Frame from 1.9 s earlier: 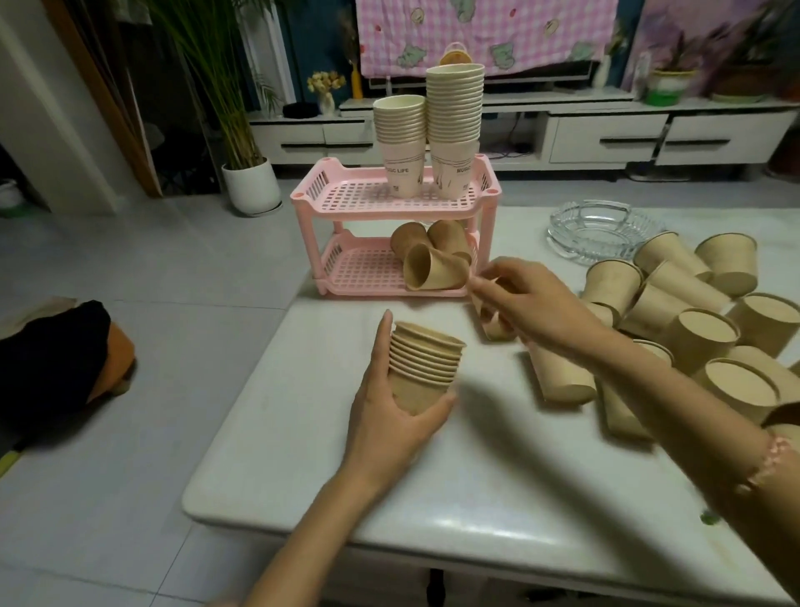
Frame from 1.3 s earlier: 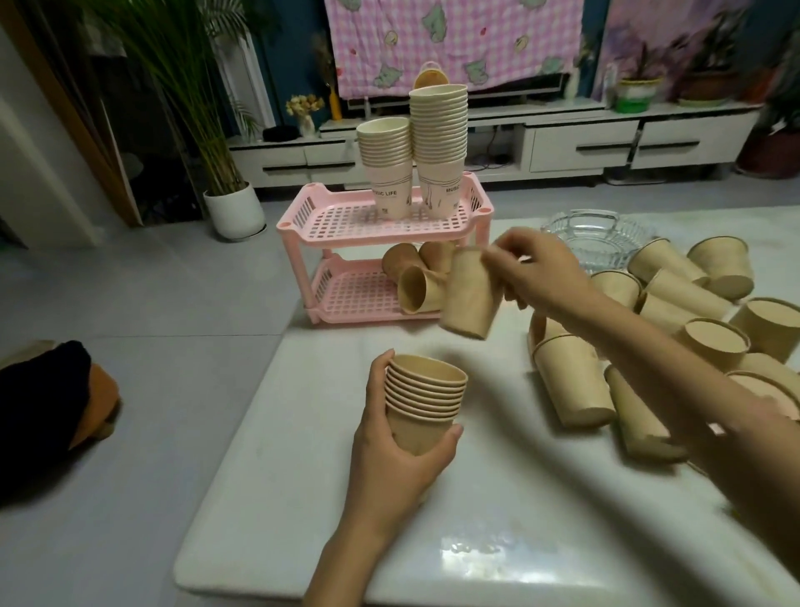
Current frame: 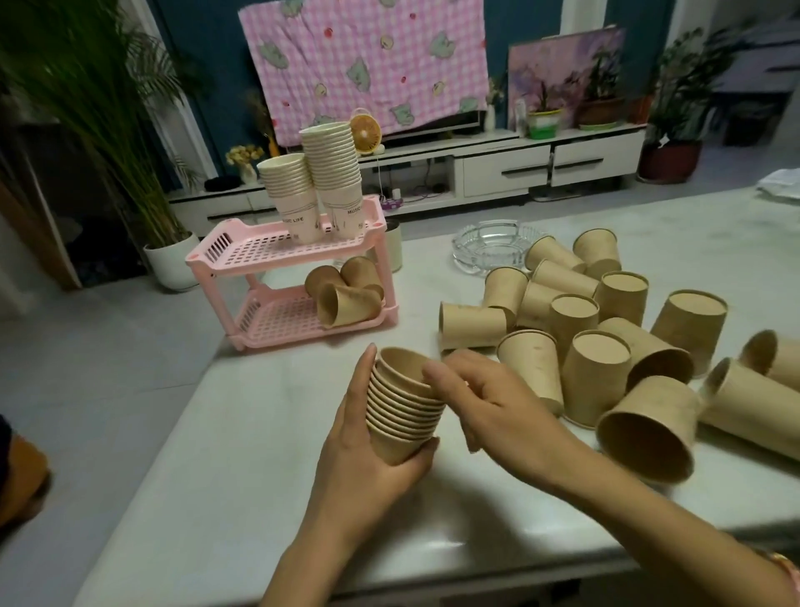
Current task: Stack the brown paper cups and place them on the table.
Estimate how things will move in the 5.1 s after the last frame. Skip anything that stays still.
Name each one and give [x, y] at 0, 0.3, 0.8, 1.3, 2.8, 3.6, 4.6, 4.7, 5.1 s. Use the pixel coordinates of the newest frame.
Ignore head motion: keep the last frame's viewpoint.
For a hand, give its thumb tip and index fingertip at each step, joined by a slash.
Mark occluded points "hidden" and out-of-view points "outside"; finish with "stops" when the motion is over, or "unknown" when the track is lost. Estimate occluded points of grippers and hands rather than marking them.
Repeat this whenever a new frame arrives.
stack of brown paper cups: [404, 407] [423, 414] [426, 423] [483, 435] [504, 430] [297, 433] [436, 401] stops
brown paper cup: [532, 368] [532, 384] [458, 356] hidden hidden hidden hidden hidden hidden
brown paper cup: [595, 375] [595, 375] [595, 375] [595, 375] [530, 379] [376, 431] hidden hidden hidden
brown paper cup: [572, 320] [572, 320] [572, 320] [572, 320] [572, 320] [572, 320] [572, 320] [572, 320] [540, 341]
left hand: [442, 451]/[378, 343] [456, 459]/[397, 350] [457, 463]/[417, 386] [503, 493]/[475, 403] [520, 490]/[493, 395] [337, 452]/[296, 399] [470, 451]/[420, 373] stops
right hand: [413, 362]/[413, 403] [503, 350]/[511, 317] [466, 310]/[465, 336] [602, 420]/[619, 359] [529, 418]/[551, 346] [340, 414]/[345, 384] [539, 318]/[591, 267] [534, 336]/[587, 283] [514, 339]/[561, 300]

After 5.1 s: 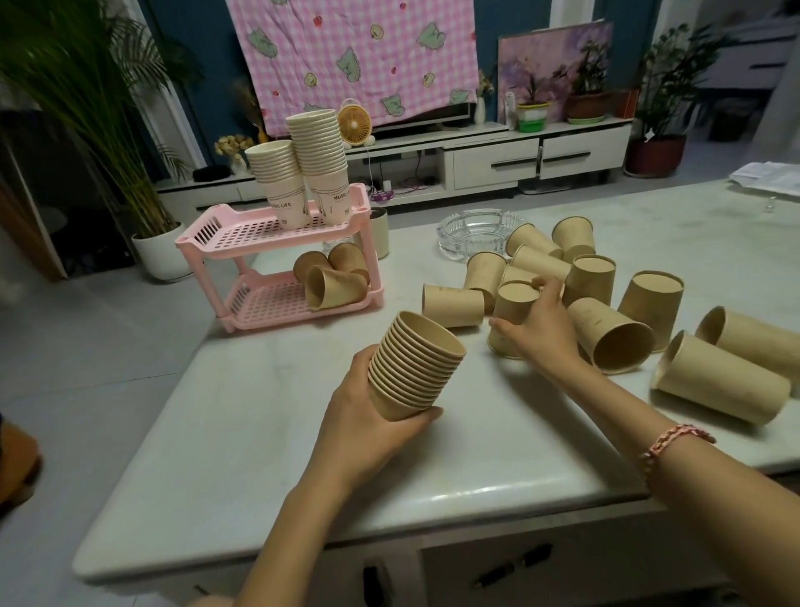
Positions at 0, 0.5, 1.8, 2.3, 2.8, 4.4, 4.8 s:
stack of brown paper cups: [412, 365] [399, 370] [398, 360] [397, 361] [444, 374] [405, 368] [279, 349]
brown paper cup: [514, 318] [469, 345] hidden hidden hidden hidden hidden
brown paper cup: [452, 307] [452, 307] [430, 307] [433, 303] [475, 341] hidden hidden
brown paper cup: [610, 335] [610, 335] [610, 335] [610, 335] [610, 335] [432, 345] hidden
left hand: [442, 408]/[398, 341] [416, 417]/[386, 342] [419, 400]/[381, 338] [418, 401]/[383, 342] [466, 420]/[431, 353] [428, 419]/[386, 338] [303, 382]/[253, 346]
right hand: [489, 317]/[534, 280] [451, 355]/[452, 308] [421, 338]/[399, 283] [408, 307]/[445, 295] [455, 346]/[442, 301] [448, 352]/[414, 353] [344, 312]/[310, 280]

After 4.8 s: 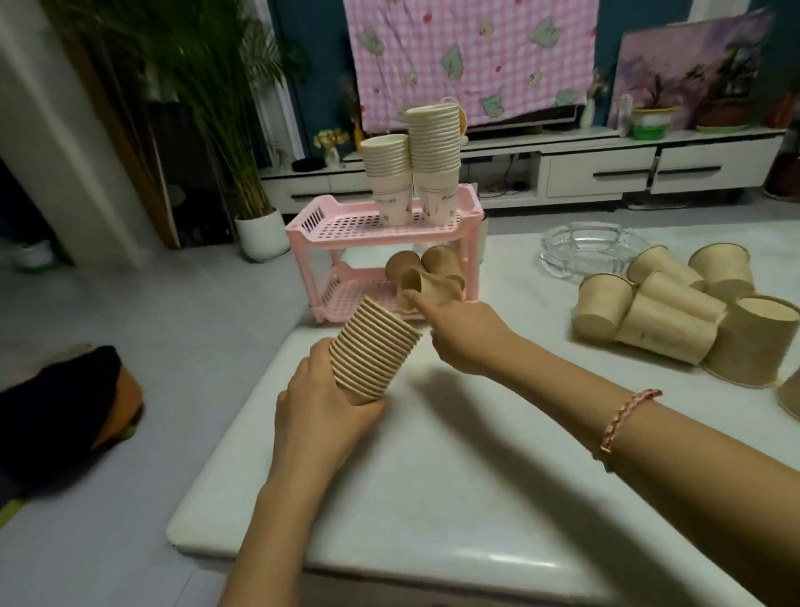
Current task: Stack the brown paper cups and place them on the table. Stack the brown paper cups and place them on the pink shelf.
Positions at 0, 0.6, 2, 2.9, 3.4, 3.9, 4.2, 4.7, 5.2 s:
stack of brown paper cups: [371, 350] [326, 334] [310, 326] [289, 338] [289, 336] [274, 340] [271, 351] [298, 343] [325, 370]
brown paper cup: [428, 289] [384, 251] hidden hidden hidden hidden hidden hidden hidden
brown paper cup: [402, 265] hidden hidden hidden hidden [342, 301] [326, 303] hidden hidden
brown paper cup: [442, 263] [442, 263] [442, 263] hidden hidden [390, 312] [394, 354] [430, 348] [493, 373]
left hand: [393, 390]/[346, 343] [348, 373]/[306, 324] [331, 359]/[288, 320] [309, 373]/[264, 331] [307, 372]/[264, 329] [290, 376]/[245, 330] [283, 390]/[246, 335] [335, 377]/[287, 330] [368, 399]/[312, 351]
right hand: [440, 321]/[408, 282] [416, 245]/[404, 267] unknown

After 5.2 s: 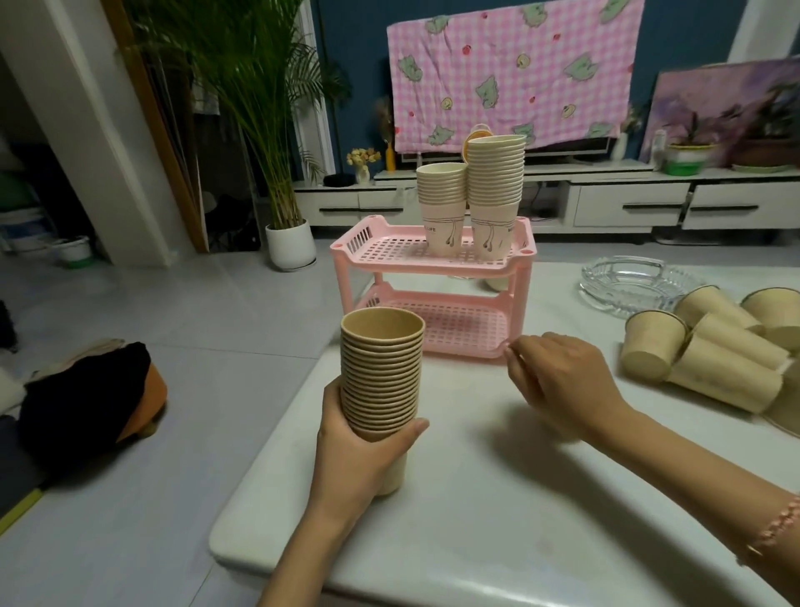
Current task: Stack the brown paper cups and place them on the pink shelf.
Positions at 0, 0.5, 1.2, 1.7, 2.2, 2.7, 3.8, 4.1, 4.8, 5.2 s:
stack of brown paper cups: [381, 394] [379, 393] [371, 395] [376, 405] [347, 362] [352, 344] [351, 353] stops
shorter stack of brown paper cups: hidden hidden hidden [451, 273] [441, 361] [410, 349] stops
brown paper cup: [559, 413] [565, 412] [572, 394] [572, 394] [572, 394] [572, 394] hidden hidden hidden hidden
brown paper cup: [652, 344] [652, 344] [652, 344] [652, 344] [652, 344] [652, 344] [652, 344] [641, 347] [560, 356] [566, 410]
left hand: [423, 428]/[368, 373] [436, 418]/[362, 361] [411, 414]/[356, 355] [432, 417]/[360, 360] [382, 393]/[328, 365] [380, 382]/[330, 357] [450, 387]/[453, 370] [523, 383]/[525, 367] [633, 404]/[553, 346] [651, 429]/[583, 354]
right hand: [510, 347]/[528, 365] [538, 352]/[548, 363] [335, 416]/[370, 321] [419, 264]/[462, 219] [412, 367]/[446, 322] [423, 382]/[457, 315] [478, 327]/[474, 300] [663, 367]/[674, 320] [590, 324]/[584, 317] [666, 349]/[644, 334]

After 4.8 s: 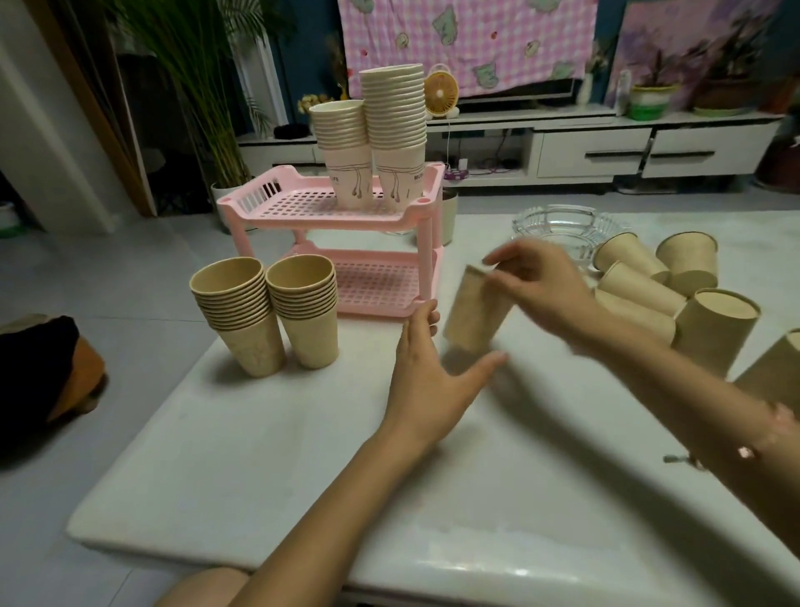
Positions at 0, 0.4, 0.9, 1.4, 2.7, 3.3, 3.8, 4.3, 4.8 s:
brown paper cup: [479, 309] [484, 366] [468, 388] [585, 438] [591, 472] [575, 443] [611, 460] [548, 431] [550, 445]
brown paper cup: [635, 318] [635, 318] [533, 312] [608, 410] hidden hidden hidden hidden hidden
brown paper cup: [775, 373] [775, 373] [775, 373] [775, 373] [677, 448] [633, 410] hidden hidden hidden
brown paper cup: [714, 329] [714, 329] [714, 329] [714, 329] [714, 329] [714, 329] [706, 341] [634, 377] [585, 406]
left hand: [510, 357]/[445, 299] [529, 380]/[471, 307] [516, 414]/[448, 330] [659, 472]/[591, 341] [634, 514]/[636, 386] [633, 490]/[565, 330] [673, 514]/[628, 396] [585, 460]/[571, 350] [566, 470]/[578, 353]
right hand: [484, 274]/[478, 267] [560, 298]/[543, 283] [570, 288]/[562, 295] [606, 432]/[601, 467] [661, 489]/[623, 373] [662, 428]/[626, 422] [707, 329]/[739, 261] [633, 403]/[616, 315] [594, 459]/[559, 327]

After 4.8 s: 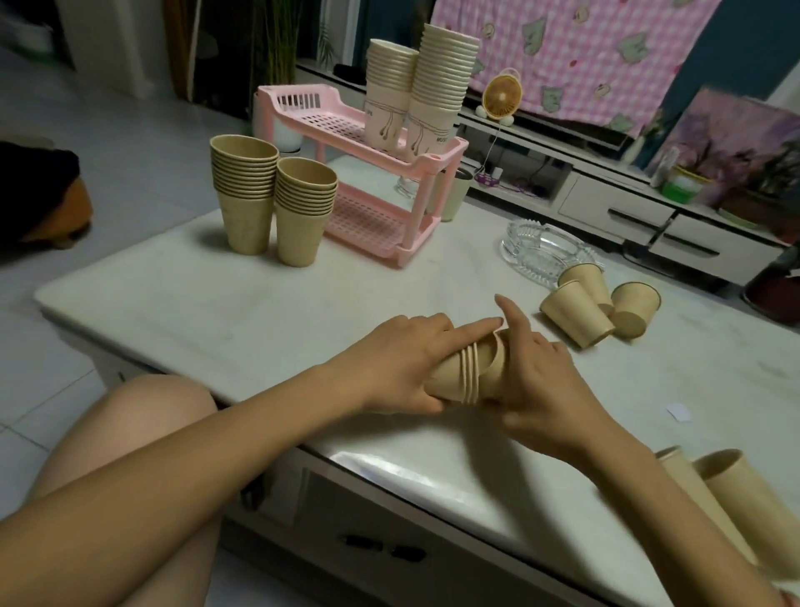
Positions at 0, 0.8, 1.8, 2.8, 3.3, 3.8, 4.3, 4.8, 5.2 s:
brown paper cup: [450, 375] [459, 380] [482, 399] [507, 417] [503, 417] [497, 400] [461, 346] [454, 330] [462, 325]
brown paper cup: [700, 501] [700, 501] [594, 359] hidden hidden hidden hidden hidden hidden
brown paper cup: [754, 507] [754, 507] [754, 507] [754, 507] [680, 443] [535, 380] hidden hidden hidden
brown paper cup: [576, 314] [576, 314] [576, 314] [576, 314] [576, 314] [576, 314] [572, 310] [552, 315] [495, 297]
left hand: [454, 397]/[499, 310] [482, 405]/[512, 311] [501, 439]/[528, 333] [504, 454]/[550, 384] [506, 451]/[545, 383] [520, 443]/[542, 328] [473, 378]/[490, 290] [466, 362]/[483, 279] [479, 361]/[482, 250]
right hand: [479, 397]/[493, 285] [466, 376]/[480, 327] [619, 375]/[620, 373] [563, 405]/[555, 412] [665, 430]/[683, 432] [557, 402]/[523, 410] [561, 324]/[591, 281] [544, 314]/[552, 301] [509, 296]/[496, 328]

